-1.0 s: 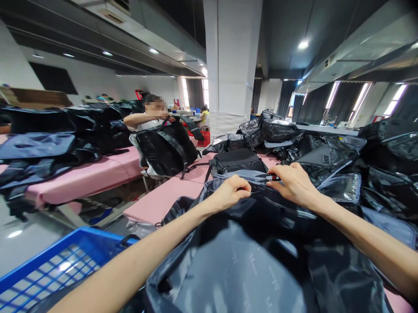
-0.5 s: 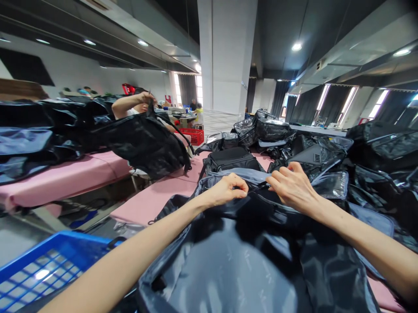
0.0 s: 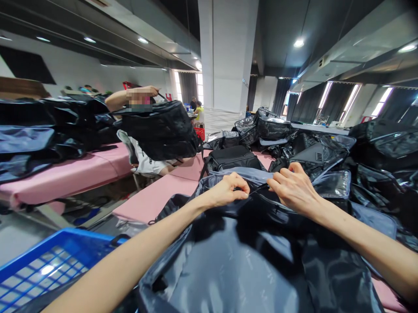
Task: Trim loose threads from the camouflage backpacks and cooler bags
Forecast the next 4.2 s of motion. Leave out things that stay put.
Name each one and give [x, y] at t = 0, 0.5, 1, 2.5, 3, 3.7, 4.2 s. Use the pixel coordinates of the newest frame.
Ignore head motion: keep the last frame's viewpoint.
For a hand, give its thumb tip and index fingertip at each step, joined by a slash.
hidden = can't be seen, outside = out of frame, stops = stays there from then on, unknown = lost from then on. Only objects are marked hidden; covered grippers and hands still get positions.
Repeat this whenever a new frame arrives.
camouflage backpack with gray lining: [251, 250] [252, 248] [248, 246] [250, 246] [251, 248] [255, 249] [263, 268]
small black thread snips: [265, 186] [271, 185] [259, 182] [266, 182] [271, 183] [275, 182] [292, 184]
left hand: [248, 196]/[247, 199] [245, 185]/[247, 190] [244, 181]/[244, 185] [243, 180]/[239, 181] [243, 179]/[238, 180] [244, 179]/[240, 183] [286, 211]/[279, 219]
right hand: [273, 183]/[276, 188] [276, 185]/[279, 187] [268, 180]/[269, 182] [270, 182]/[269, 179] [274, 183]/[275, 181] [278, 183]/[278, 181] [289, 193]/[293, 194]

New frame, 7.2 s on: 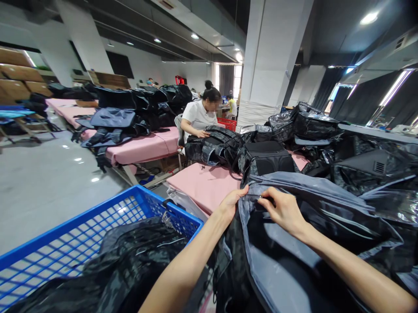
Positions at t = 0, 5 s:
camouflage backpack with gray lining: [307, 248] [255, 201]
left hand: [251, 186]/[257, 192] [197, 183]/[207, 176]

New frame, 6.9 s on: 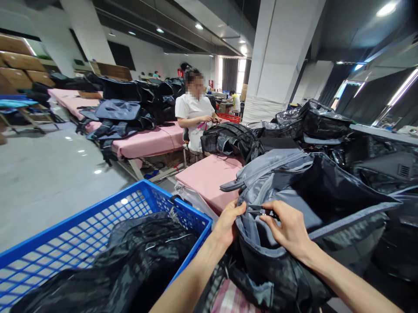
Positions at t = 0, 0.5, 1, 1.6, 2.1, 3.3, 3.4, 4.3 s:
small black thread snips: [261, 211] [256, 209] [267, 200] [268, 198] [258, 204] [256, 204] [258, 204] [270, 202]
right hand: [264, 215]/[264, 211] [261, 214]/[260, 212] [263, 204]/[264, 200] [258, 204]/[260, 202] [261, 208]/[262, 204] [261, 209]/[259, 204] [262, 207]/[261, 206] [268, 205]/[268, 199]

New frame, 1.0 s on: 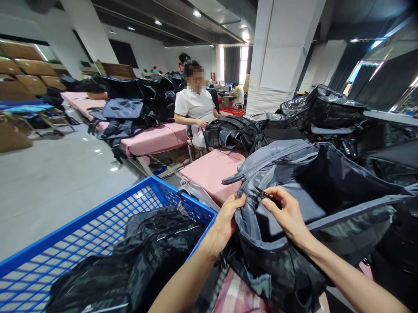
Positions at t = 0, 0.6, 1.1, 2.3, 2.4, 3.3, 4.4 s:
small black thread snips: [266, 196] [267, 194] [256, 200] [254, 200] [256, 200] [269, 198] [257, 196]
right hand: [261, 200]/[263, 196] [257, 200]/[259, 198] [259, 204]/[261, 200] [259, 205]/[258, 200] [260, 203]/[260, 202] [266, 202]/[267, 195] [258, 201]/[265, 205]

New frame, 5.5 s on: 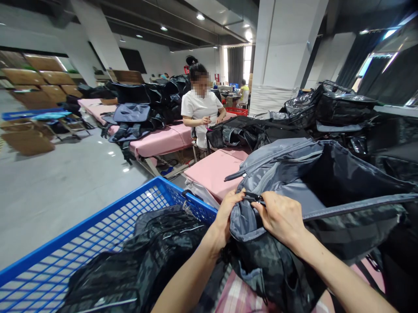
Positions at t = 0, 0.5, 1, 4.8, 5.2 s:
camouflage backpack with gray lining: hidden [312, 220] [312, 219] [298, 210] [330, 235]
small black thread snips: [255, 197] [254, 197] [258, 199] [378, 180] outside
right hand: [256, 201]/[265, 206] [259, 201]/[267, 206] [260, 202]/[266, 204] [365, 182]/[347, 175] outside/[403, 206]

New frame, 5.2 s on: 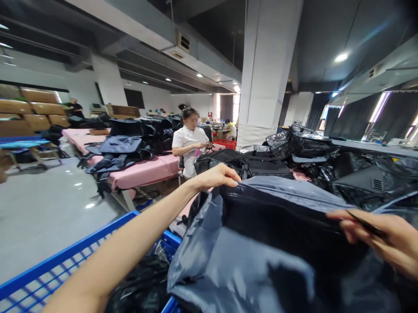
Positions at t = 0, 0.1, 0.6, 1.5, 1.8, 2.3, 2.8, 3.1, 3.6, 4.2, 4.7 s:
camouflage backpack with gray lining: [274, 248] [278, 249] [278, 243] [279, 251] [281, 257] [280, 257] [284, 268] [292, 269] [301, 270] [308, 279] [314, 283]
small black thread snips: [367, 225] [314, 204] [279, 187] [283, 191] [272, 200] [267, 201] [299, 185] [331, 214] [330, 205] [326, 207] [319, 210]
left hand: [236, 188]/[240, 187] [245, 192]/[248, 192] [257, 192]/[259, 194] [251, 201]/[253, 202] [249, 210]/[251, 208] [249, 209]/[250, 208] [272, 206]/[275, 208] [277, 199]/[275, 203] [291, 204]/[283, 202] [287, 204]/[279, 203] [288, 206]/[279, 203]
right hand: [332, 229]/[319, 219] [302, 215]/[298, 198] [277, 190]/[278, 186] [278, 196]/[277, 193] [274, 201]/[273, 200] [270, 200]/[269, 201] [293, 193]/[291, 190] [324, 221]/[324, 224] [329, 219]/[331, 220] [322, 213]/[317, 203] [324, 209]/[326, 209]

